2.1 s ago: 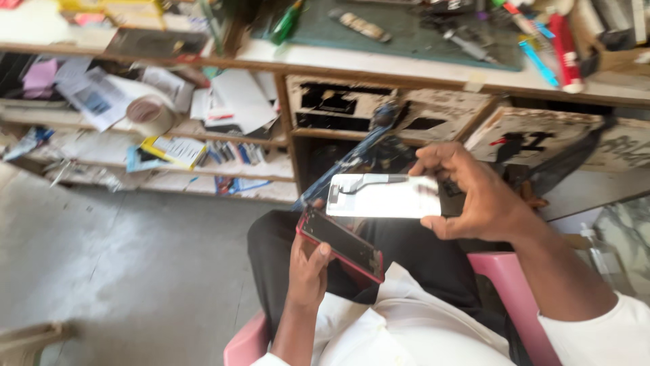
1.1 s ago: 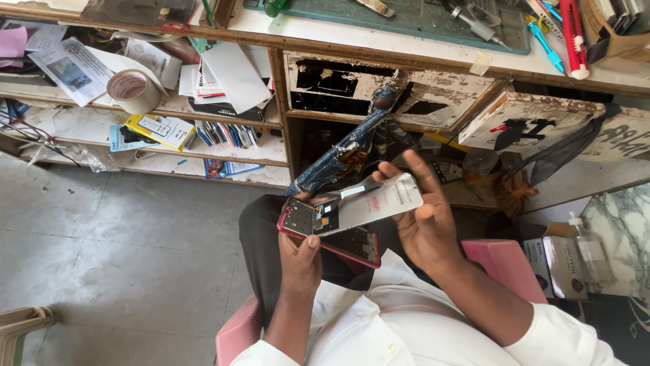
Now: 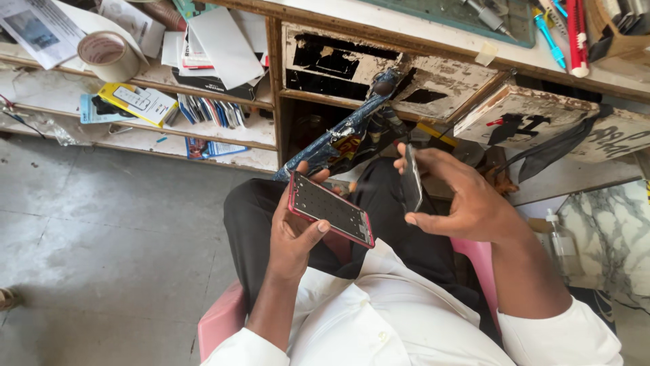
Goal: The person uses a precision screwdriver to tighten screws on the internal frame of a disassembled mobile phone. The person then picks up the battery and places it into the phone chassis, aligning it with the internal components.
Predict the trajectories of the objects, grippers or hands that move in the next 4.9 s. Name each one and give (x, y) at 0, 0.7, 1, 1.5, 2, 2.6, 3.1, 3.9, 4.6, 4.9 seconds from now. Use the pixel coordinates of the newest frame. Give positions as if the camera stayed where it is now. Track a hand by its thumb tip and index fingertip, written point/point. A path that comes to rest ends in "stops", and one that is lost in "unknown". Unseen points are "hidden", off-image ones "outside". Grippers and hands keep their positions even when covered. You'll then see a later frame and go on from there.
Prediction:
red phone chassis: (331, 209) (327, 210) (328, 213) (340, 217) (347, 223) (343, 217) (344, 219) (349, 226) (347, 224) (328, 217)
cracked phone screen with flex cable: (411, 179) (412, 203) (408, 210) (382, 212) (360, 221) (381, 222) (360, 220) (354, 223) (352, 222) (332, 210)
left hand: (329, 224)/(304, 165) (324, 229)/(301, 164) (330, 231)/(303, 166) (341, 236)/(317, 173) (352, 236)/(331, 180) (339, 224)/(321, 175) (342, 222)/(323, 177) (349, 225)/(335, 183) (348, 228)/(333, 182) (323, 210)/(309, 176)
right hand: (411, 221)/(403, 152) (424, 246)/(405, 176) (419, 251)/(399, 180) (388, 252)/(370, 187) (365, 251)/(352, 187) (386, 238)/(365, 183) (374, 245)/(358, 184) (355, 244)/(345, 191) (352, 250)/(343, 198) (367, 257)/(349, 206)

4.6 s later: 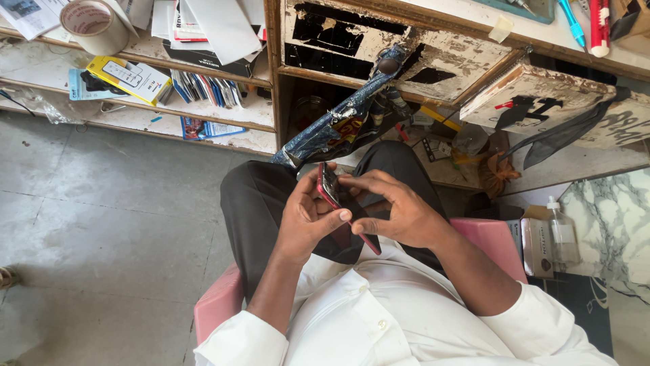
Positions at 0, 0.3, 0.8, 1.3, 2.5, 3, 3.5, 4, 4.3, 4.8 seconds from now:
red phone chassis: (346, 208) (327, 201) (317, 198) (311, 202) (294, 215) (291, 215) (302, 199) (308, 194) (333, 197) (352, 203)
cracked phone screen with flex cable: (351, 206) (332, 194) (319, 191) (314, 198) (296, 212) (291, 212) (302, 199) (306, 194) (333, 201) (352, 211)
left hand: (348, 212)/(333, 165) (322, 194)/(309, 159) (292, 185)/(299, 161) (276, 189)/(301, 165) (262, 215)/(282, 153) (264, 213)/(280, 155) (284, 205)/(299, 166) (307, 192)/(302, 179) (338, 209)/(335, 190) (350, 218)/(353, 206)
right hand: (351, 235)/(343, 182) (366, 242)/(349, 190) (364, 220)/(351, 198) (356, 224)/(359, 205) (355, 247)/(349, 218) (351, 243)/(346, 218) (352, 230)/(346, 232) (353, 219)/(347, 212) (365, 205)/(361, 187) (377, 205)/(374, 192)

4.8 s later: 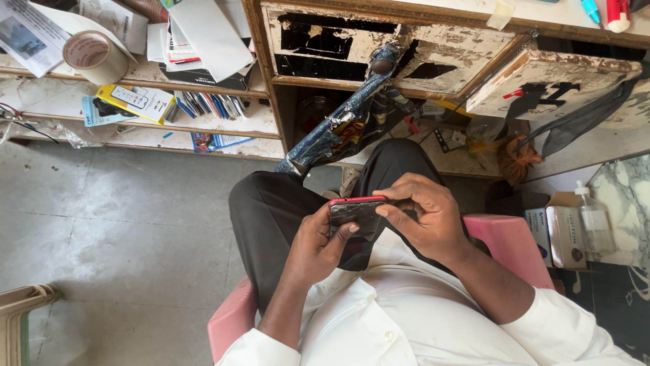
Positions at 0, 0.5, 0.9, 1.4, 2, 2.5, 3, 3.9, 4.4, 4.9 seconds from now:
red phone chassis: (357, 208) (362, 204) (360, 205) (352, 202) (352, 203) (358, 206) (364, 203) (328, 207) (320, 211) (335, 216)
left hand: (357, 224)/(359, 211) (360, 224)/(358, 206) (357, 223)/(356, 212) (358, 222)/(352, 194) (356, 220)/(344, 192) (361, 219)/(356, 199) (366, 225)/(354, 197) (325, 222)/(336, 174) (306, 232)/(331, 172) (328, 243)/(346, 196)
right hand: (382, 210)/(379, 197) (385, 203)/(382, 192) (383, 212)/(380, 195) (378, 211)/(382, 194) (384, 206)/(382, 203) (388, 206)/(388, 198) (383, 203)/(380, 187) (405, 175)/(395, 165) (359, 229)/(360, 213) (342, 239)/(346, 214)

